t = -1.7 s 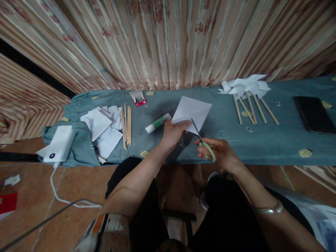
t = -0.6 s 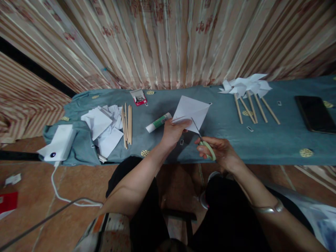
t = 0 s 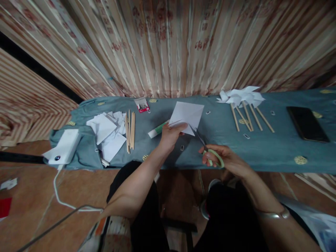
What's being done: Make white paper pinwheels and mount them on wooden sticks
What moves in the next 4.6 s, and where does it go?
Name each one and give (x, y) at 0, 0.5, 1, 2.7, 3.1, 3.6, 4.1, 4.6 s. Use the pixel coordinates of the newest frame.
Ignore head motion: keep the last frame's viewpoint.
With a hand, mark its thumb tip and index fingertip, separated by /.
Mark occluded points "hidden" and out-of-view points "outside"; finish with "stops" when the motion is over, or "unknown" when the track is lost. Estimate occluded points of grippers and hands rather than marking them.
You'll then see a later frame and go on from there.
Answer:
white paper square with diagonal slits: (186, 117) (200, 130) (199, 133) (180, 110) stops
green-handled scissors: (207, 149) (236, 130) (221, 128) hidden (191, 143) stops
left hand: (189, 125)/(185, 123) (197, 138)/(195, 137) (194, 138)/(193, 136) (178, 108)/(177, 116) (180, 111)/(178, 121) (180, 110)/(178, 121) (181, 110)/(178, 121) (178, 111)/(178, 116)
right hand: (203, 155)/(201, 155) (226, 131)/(224, 128) (209, 135)/(211, 129) unknown

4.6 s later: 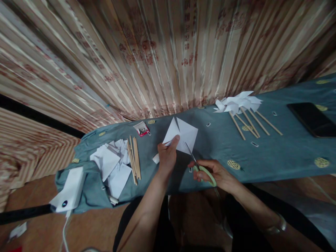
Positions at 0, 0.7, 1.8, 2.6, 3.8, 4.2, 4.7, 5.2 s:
white paper square with diagonal slits: (182, 135) (180, 136) (184, 138) hidden (184, 143) (198, 154) (201, 141) (187, 135)
green-handled scissors: (198, 167) (198, 166) (199, 165) (199, 165) (221, 150) (222, 148) (224, 144) (213, 160)
right hand: (194, 174)/(187, 169) (193, 175)/(187, 169) (192, 173)/(190, 168) (192, 173)/(190, 169) (212, 155)/(210, 152) (210, 157)/(211, 149) (210, 149)/(215, 144) (210, 161)/(202, 160)

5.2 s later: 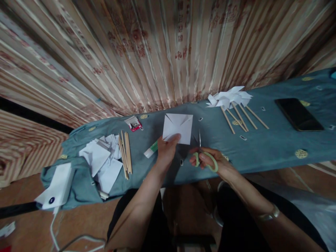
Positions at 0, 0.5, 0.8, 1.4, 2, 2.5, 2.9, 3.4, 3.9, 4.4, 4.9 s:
white paper square with diagonal slits: (177, 129) (181, 129) (183, 129) (184, 130) (183, 130) (185, 132) (186, 132) (187, 133) (186, 134) (182, 131) (187, 145)
green-handled scissors: (202, 153) (201, 159) (201, 159) (200, 159) (200, 159) (201, 158) (201, 158) (201, 158) (200, 158) (206, 162) (223, 144)
left hand: (181, 134)/(178, 134) (183, 135)/(180, 135) (185, 136)/(183, 137) (186, 137)/(183, 138) (186, 137)/(183, 137) (187, 138)/(185, 138) (188, 138)/(185, 138) (188, 140)/(186, 140) (189, 140)/(186, 139) (185, 139)/(183, 137) (188, 151)/(186, 148)
right hand: (198, 154)/(191, 153) (197, 165)/(190, 162) (197, 164)/(190, 162) (196, 166)/(190, 162) (195, 168)/(191, 163) (194, 169)/(193, 163) (194, 168)/(193, 163) (194, 166)/(193, 162) (193, 166)/(194, 162) (198, 171)/(199, 165) (223, 152)/(228, 142)

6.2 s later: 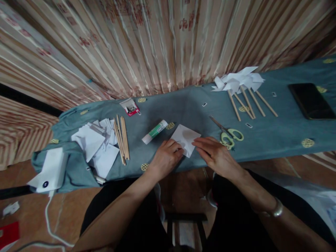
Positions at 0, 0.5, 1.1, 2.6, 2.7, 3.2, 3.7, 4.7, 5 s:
green and white glue stick: (155, 132) (155, 132) (163, 128) (199, 124) (198, 125) (190, 127) (184, 128) (185, 132) (186, 132)
white glue stick cap: (146, 139) (146, 139) (153, 136) (153, 140) stops
left hand: (184, 154)/(183, 153) (183, 153)/(181, 150) (162, 136)/(162, 131) (185, 154)/(187, 143) (185, 154)/(186, 144) (189, 161)/(189, 147) stops
right hand: (199, 148)/(190, 145) (196, 150)/(188, 148) (193, 145)/(190, 140) (195, 128)/(199, 131) (193, 129)/(198, 132) (185, 133)/(192, 132) (181, 135)/(188, 132) (184, 141)/(187, 134) (186, 141)/(189, 134)

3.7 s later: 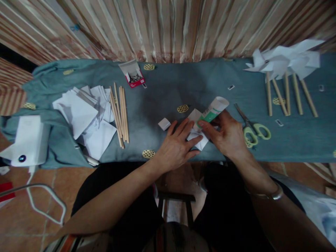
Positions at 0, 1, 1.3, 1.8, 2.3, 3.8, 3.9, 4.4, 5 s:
green and white glue stick: (212, 113) (212, 119) (213, 119) (212, 118) (208, 119) (242, 109) (239, 111) (224, 117) (217, 121)
white glue stick cap: (164, 124) (164, 124) (164, 124) (164, 124) (164, 124) (164, 124) (164, 124) (183, 128) (189, 129)
left hand: (199, 154)/(202, 138) (199, 153)/(203, 137) (199, 154)/(202, 137) (200, 154)/(202, 137) (199, 154)/(202, 137) (190, 139)/(189, 118) (179, 131)/(174, 112) (191, 133)/(189, 119) (196, 135)/(195, 119)
right hand: (199, 122)/(206, 119) (201, 130)/(205, 122) (203, 130)/(207, 122) (202, 127)/(205, 119) (200, 129)/(202, 120) (244, 106)/(238, 111) (244, 106)/(236, 111) (229, 112)/(222, 117) (223, 119)/(217, 122)

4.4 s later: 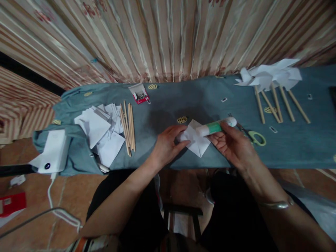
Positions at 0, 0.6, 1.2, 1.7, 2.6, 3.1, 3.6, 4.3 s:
green and white glue stick: (217, 126) (210, 130) (205, 133) (176, 122) (169, 122) stops
white glue stick cap: (182, 137) (186, 138) (187, 138) (164, 127) (157, 128) stops
left hand: (190, 141)/(188, 129) (195, 143)/(193, 129) (194, 143)/(192, 133) (171, 130)/(170, 122) (193, 152)/(195, 149) (195, 151)/(195, 149) (195, 152)/(197, 149) (194, 149)/(197, 147)
right hand: (220, 122)/(216, 127) (214, 128)/(211, 131) (205, 130)/(203, 133) (209, 130)/(208, 129) (210, 153)/(203, 147) (203, 149)/(202, 150) (202, 147)/(200, 148) (202, 146)/(201, 148)

